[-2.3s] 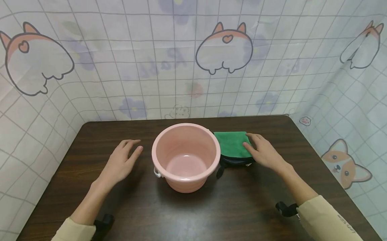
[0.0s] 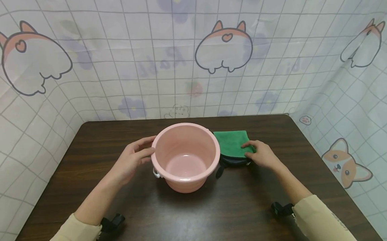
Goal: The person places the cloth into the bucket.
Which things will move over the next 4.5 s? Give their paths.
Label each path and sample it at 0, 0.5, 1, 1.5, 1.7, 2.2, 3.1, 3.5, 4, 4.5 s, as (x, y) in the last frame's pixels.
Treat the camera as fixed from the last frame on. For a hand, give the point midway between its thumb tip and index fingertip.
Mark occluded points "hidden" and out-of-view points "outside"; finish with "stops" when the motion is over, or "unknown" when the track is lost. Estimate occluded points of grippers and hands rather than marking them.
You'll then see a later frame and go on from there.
green and black cloth: (233, 146) (232, 144) (233, 142) (236, 139) (237, 138) (238, 132) (239, 121) (238, 115) (235, 108) (224, 112)
right hand: (240, 149) (240, 144) (240, 140) (241, 136) (242, 134) (244, 126) (247, 113) (249, 107) (248, 100) (239, 102)

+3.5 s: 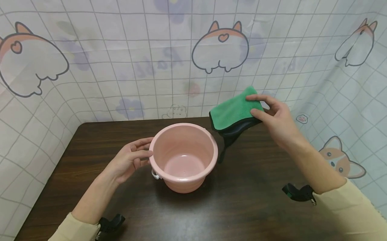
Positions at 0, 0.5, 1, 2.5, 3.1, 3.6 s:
green and black cloth: (235, 114) (232, 107) (221, 111) (192, 141) (190, 153) (190, 155)
right hand: (246, 106) (245, 98) (235, 101) (201, 131) (194, 144) (192, 149)

